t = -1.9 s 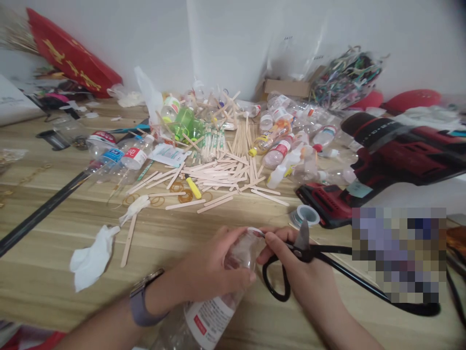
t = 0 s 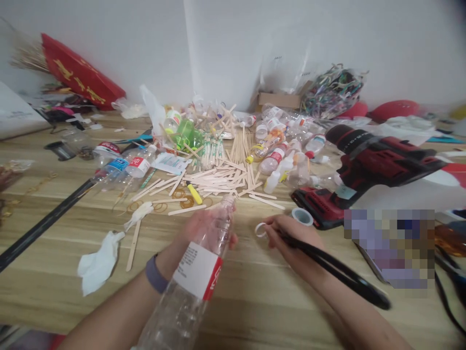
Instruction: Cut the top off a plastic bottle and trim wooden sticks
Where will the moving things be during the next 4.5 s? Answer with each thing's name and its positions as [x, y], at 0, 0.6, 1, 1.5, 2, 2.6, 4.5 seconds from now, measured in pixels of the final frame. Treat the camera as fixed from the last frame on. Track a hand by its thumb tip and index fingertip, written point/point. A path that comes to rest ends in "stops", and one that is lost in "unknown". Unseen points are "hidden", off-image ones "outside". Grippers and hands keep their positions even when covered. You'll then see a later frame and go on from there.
clear plastic bottle with red and white label: [205, 280] [205, 269] [209, 262] [205, 226] [178, 189] [213, 155] [257, 186]
large black-handled scissors: [293, 241] [276, 230] [264, 213] [269, 213] [286, 236] [285, 241] [357, 221]
right hand: [266, 225]/[266, 237] [273, 220]/[267, 223] [268, 206]/[264, 208] [259, 209]/[258, 213] [266, 233]/[266, 259] [266, 240]/[267, 268] [347, 200]/[324, 205]

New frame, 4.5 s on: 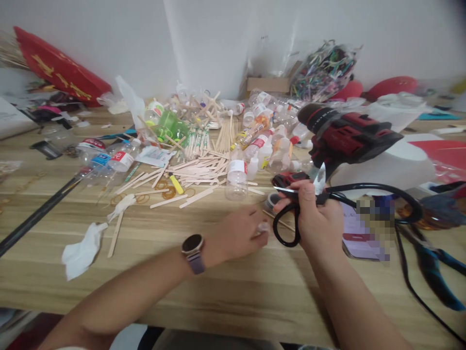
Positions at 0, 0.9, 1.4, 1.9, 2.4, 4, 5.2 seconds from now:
large black-handled scissors: [315, 198] [273, 206] [242, 228] [231, 229] [229, 232] [224, 232] [220, 236]
white bottle cap: [263, 227] [206, 236] [213, 242] [212, 238] [211, 238] [212, 238] hidden
left hand: [266, 233]/[269, 226] [210, 247]/[212, 226] [217, 256]/[219, 235] [213, 251]/[220, 232] [213, 250]/[221, 232] [213, 247]/[215, 232] unknown
right hand: [303, 179]/[290, 187] [265, 190]/[259, 202] [231, 230]/[236, 236] [229, 229]/[236, 230] [230, 229]/[236, 230] [234, 225]/[231, 232] [220, 234]/[224, 235]

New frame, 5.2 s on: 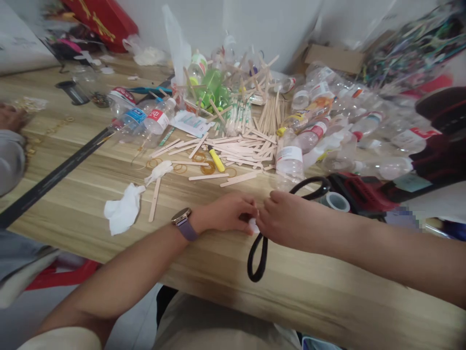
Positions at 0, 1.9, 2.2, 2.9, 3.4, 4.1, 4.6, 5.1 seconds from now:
large black-handled scissors: [267, 226] [251, 218] [251, 218] [252, 218] [282, 216] [275, 208] [271, 207] [267, 210]
white bottle cap: hidden [253, 227] [253, 227] [253, 228] [254, 201] [249, 195] stops

